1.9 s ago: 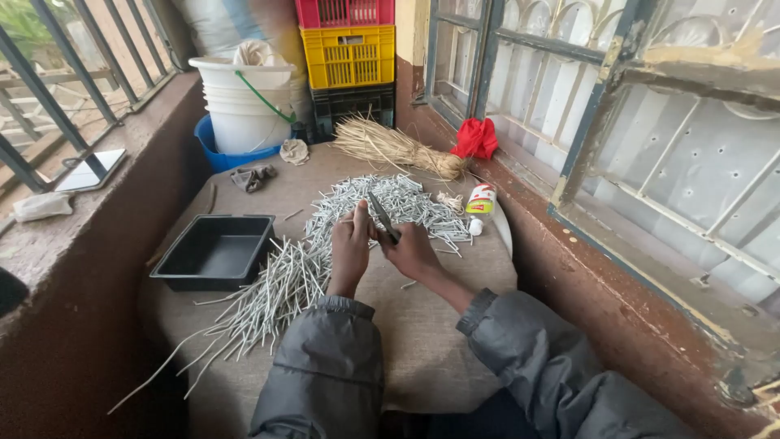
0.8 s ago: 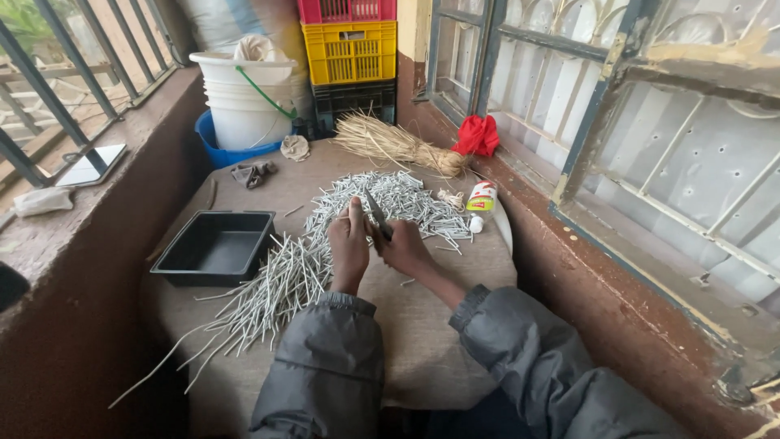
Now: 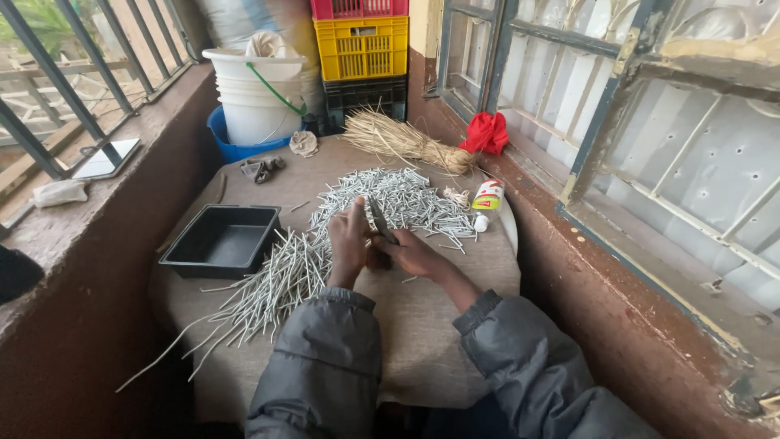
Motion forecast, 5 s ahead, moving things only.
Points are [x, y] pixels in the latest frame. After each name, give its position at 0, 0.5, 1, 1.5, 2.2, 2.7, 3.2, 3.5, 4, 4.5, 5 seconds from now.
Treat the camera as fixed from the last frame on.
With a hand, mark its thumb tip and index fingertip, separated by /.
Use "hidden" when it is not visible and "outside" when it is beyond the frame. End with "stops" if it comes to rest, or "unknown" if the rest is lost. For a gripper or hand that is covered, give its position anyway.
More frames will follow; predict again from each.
dark metal pliers: [380, 222] [394, 222] [429, 201] [440, 200] [435, 206] stops
left hand: [359, 199]/[366, 237] [333, 199]/[340, 232] [265, 244]/[272, 233] [366, 251]/[372, 245] [360, 234]/[368, 233] [362, 219]/[368, 214] [321, 218]/[329, 207] [369, 249]/[367, 240] [360, 235]/[362, 232] [316, 220]/[325, 219] [330, 242]/[339, 235]
right hand: [371, 241]/[363, 239] [378, 224]/[368, 241] [418, 197]/[402, 211] [433, 197]/[415, 210] [427, 201]/[409, 217] stops

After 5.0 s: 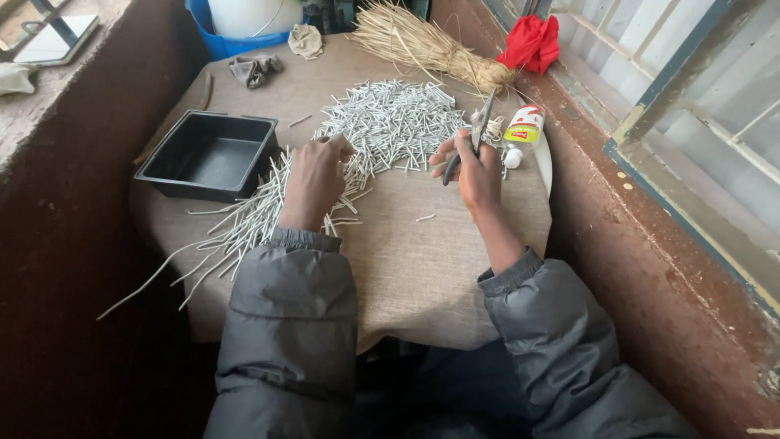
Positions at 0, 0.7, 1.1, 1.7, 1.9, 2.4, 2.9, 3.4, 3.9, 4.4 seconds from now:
dark metal pliers: [473, 139] [436, 170] [437, 182] stops
small bunch of thin white sticks: hidden hidden hidden hidden hidden [367, 77] [384, 87] [394, 88] [405, 76] [406, 95]
left hand: [339, 168]/[350, 161] [377, 140]/[385, 111] [370, 135]/[368, 132] [376, 159]/[372, 144] [375, 155]/[371, 144] [375, 159]/[370, 146] [378, 159]/[370, 146] [377, 155]/[370, 143] [373, 159]/[366, 129] [379, 161]/[368, 128]
right hand: [460, 132]/[438, 150] [430, 168]/[440, 162] [415, 111]/[422, 104] [362, 103]/[366, 104] [356, 115]/[362, 109] [373, 84]/[377, 82] [372, 106]/[377, 93] [398, 102]/[387, 91] [402, 75]/[400, 80] [397, 108]/[404, 107]

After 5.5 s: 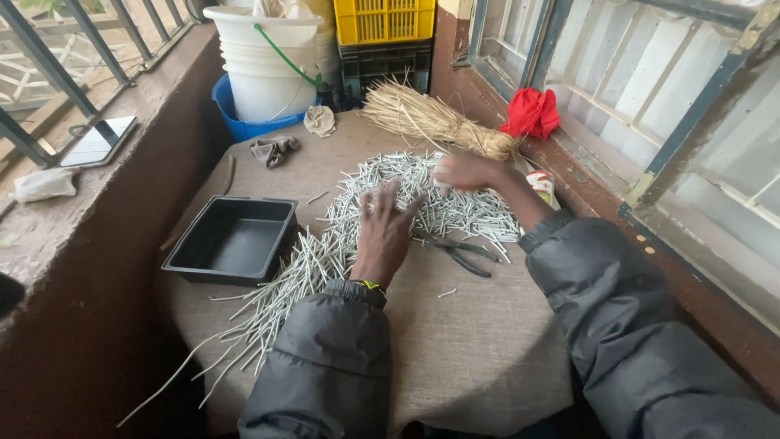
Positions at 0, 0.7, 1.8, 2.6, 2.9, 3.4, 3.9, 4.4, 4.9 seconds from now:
small bunch of thin white sticks: [439, 174] [439, 181] [407, 176] [387, 170] [389, 175] [399, 187] [397, 182] [410, 187] [420, 194]
left hand: [395, 228]/[418, 195] [383, 221]/[391, 208] [412, 179]/[405, 176] [381, 167]/[373, 175] [385, 171]/[376, 177] [405, 183]/[397, 213] [395, 176]/[397, 210] [410, 194]/[408, 212] [414, 194]/[418, 230]
right hand: [429, 175]/[434, 182] [431, 198]/[423, 189] [404, 184]/[392, 164] [393, 168]/[390, 169] [396, 174]/[390, 176] [404, 164]/[395, 187] [405, 164]/[401, 199] [416, 160]/[414, 190] [426, 153]/[431, 187]

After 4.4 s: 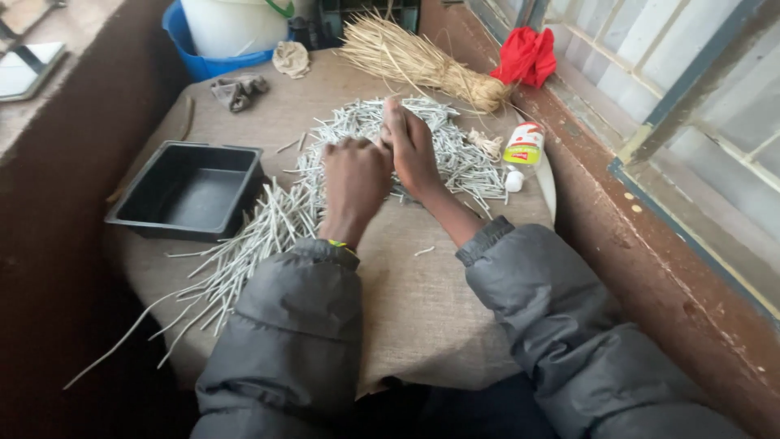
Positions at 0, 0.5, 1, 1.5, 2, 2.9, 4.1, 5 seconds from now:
small bunch of thin white sticks: [385, 137] [397, 145] [391, 148] [402, 152] [405, 149] [410, 154] [381, 129] [380, 164]
left hand: [385, 145]/[384, 166] [390, 146]/[394, 186] [408, 159]/[400, 196] [403, 167]/[395, 194] [402, 155]/[396, 186] [407, 149]/[400, 180] [373, 136]/[369, 171] [371, 177]/[363, 181]
right hand: [392, 105]/[390, 140] [404, 96]/[408, 137] [385, 102]/[399, 140] [406, 90]/[416, 138] [464, 77]/[444, 130] [428, 78]/[429, 125] [391, 96]/[381, 119] [367, 165]/[388, 164]

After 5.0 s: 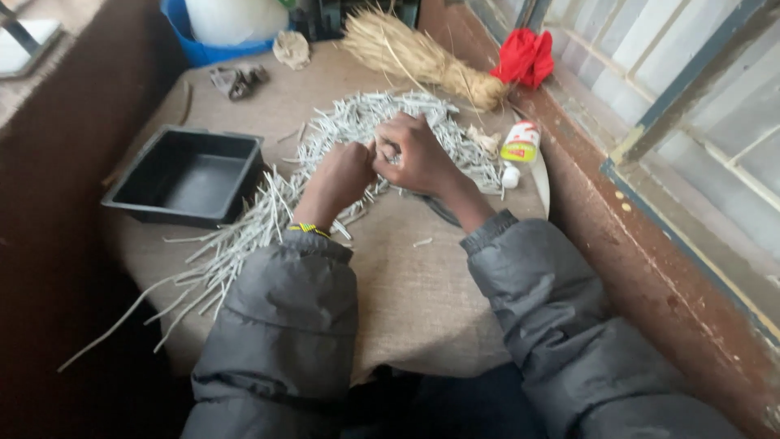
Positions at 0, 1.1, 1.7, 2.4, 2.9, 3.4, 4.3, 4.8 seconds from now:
small bunch of thin white sticks: [385, 156] [375, 146] [408, 143] [404, 153] [416, 144] [404, 154] [409, 144] [375, 121]
left hand: [376, 169]/[367, 173] [378, 160]/[361, 175] [378, 139]/[365, 174] [402, 158]/[381, 184] [406, 146]/[399, 178] [394, 158]/[381, 178] [397, 141]/[385, 178] [356, 103]/[378, 138]
right hand: [374, 156]/[394, 156] [366, 140]/[394, 167] [445, 90]/[445, 134] [406, 102]/[413, 138] [450, 83]/[450, 132] [420, 96]/[431, 125] [451, 83]/[455, 133] [404, 91]/[372, 102]

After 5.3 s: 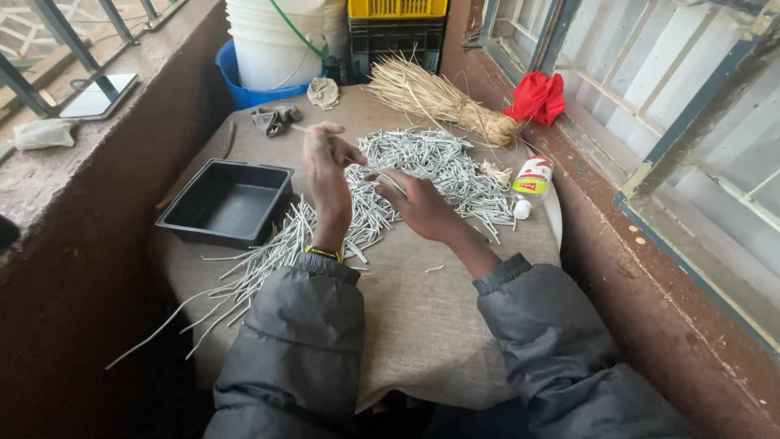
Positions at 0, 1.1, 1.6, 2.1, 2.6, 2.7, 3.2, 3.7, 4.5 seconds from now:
small bunch of thin white sticks: [383, 180] [389, 197] [406, 176] [404, 183] [402, 177] [401, 178] [391, 157] [367, 187] [389, 195]
left hand: [311, 131]/[340, 129] [350, 137]/[365, 118] [399, 182]/[406, 178] [393, 188]/[391, 201] [393, 179]/[402, 189] [394, 184]/[398, 188] [384, 143]/[384, 138] [316, 144]/[334, 170] [331, 134]/[338, 160]
right hand: [374, 187]/[369, 181] [379, 178]/[382, 208] [409, 177]/[422, 201] [415, 188]/[425, 202] [410, 185]/[422, 203] [408, 183]/[421, 202] [397, 159]/[399, 184] [372, 188]/[369, 201] [383, 177]/[379, 184]

